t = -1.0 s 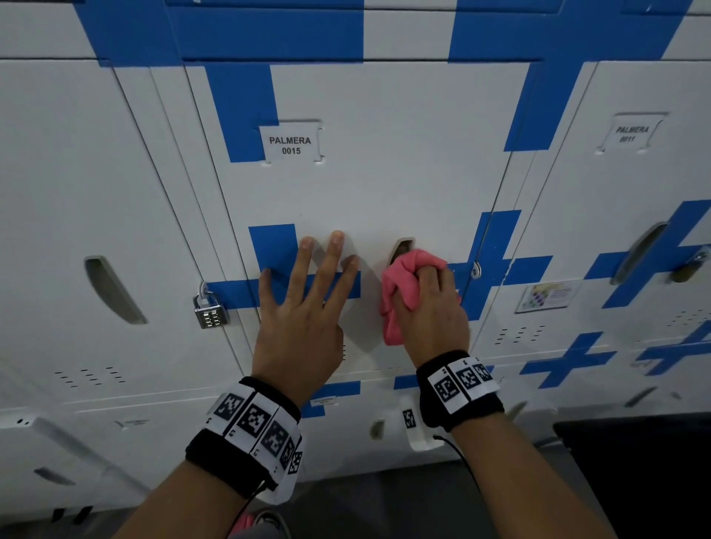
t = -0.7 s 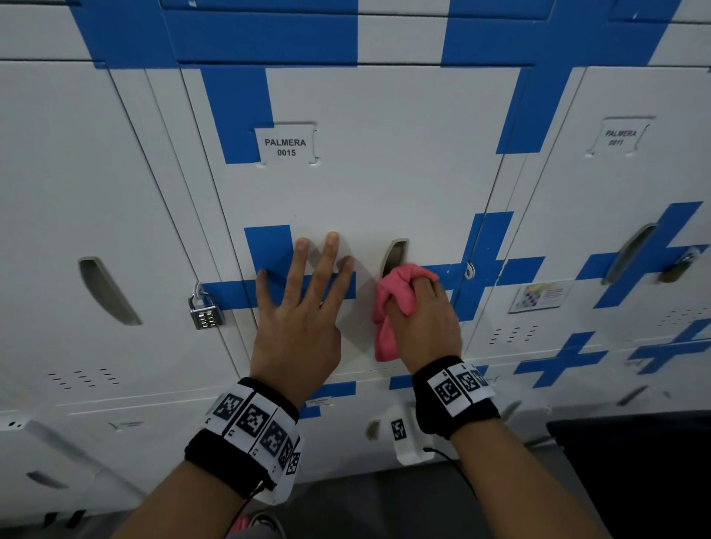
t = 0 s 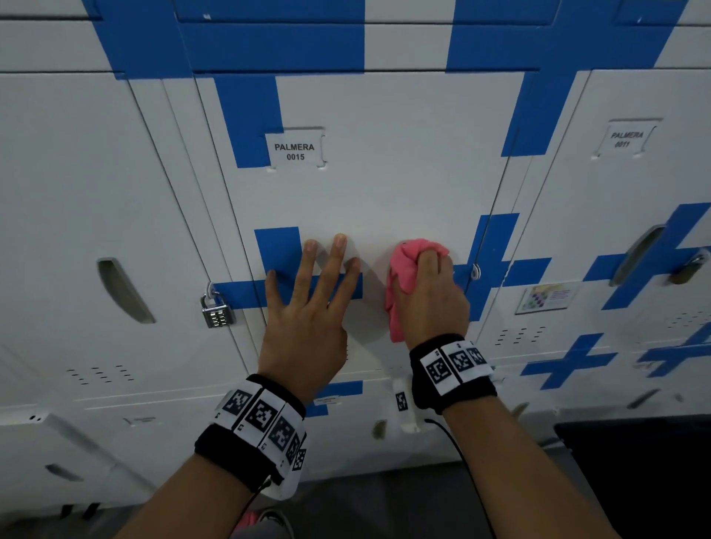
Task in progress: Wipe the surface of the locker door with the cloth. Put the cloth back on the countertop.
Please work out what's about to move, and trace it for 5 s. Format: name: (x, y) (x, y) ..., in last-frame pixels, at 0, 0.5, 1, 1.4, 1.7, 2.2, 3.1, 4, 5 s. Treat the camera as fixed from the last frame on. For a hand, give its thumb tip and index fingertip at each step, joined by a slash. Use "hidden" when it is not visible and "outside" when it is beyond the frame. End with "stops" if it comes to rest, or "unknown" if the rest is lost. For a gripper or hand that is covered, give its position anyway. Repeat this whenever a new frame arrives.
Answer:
pink cloth: (405, 276) (396, 306) (406, 365) (397, 385) (397, 405) (427, 389) (477, 396) (685, 503) (639, 504)
left hand: (332, 324)/(348, 260) (334, 327)/(347, 264) (400, 348)/(412, 305) (380, 331)/(403, 313) (390, 331)/(398, 336) (416, 350)/(419, 342) (487, 349)/(482, 327) (676, 453)/(674, 442) (614, 470)/(615, 453)
right hand: (401, 274)/(420, 258) (393, 289)/(406, 284) (404, 357)/(397, 341) (433, 352)/(422, 350) (417, 360)/(414, 348) (446, 337)/(444, 342) (506, 371)/(511, 370) (702, 466)/(708, 480) (636, 492)/(636, 465)

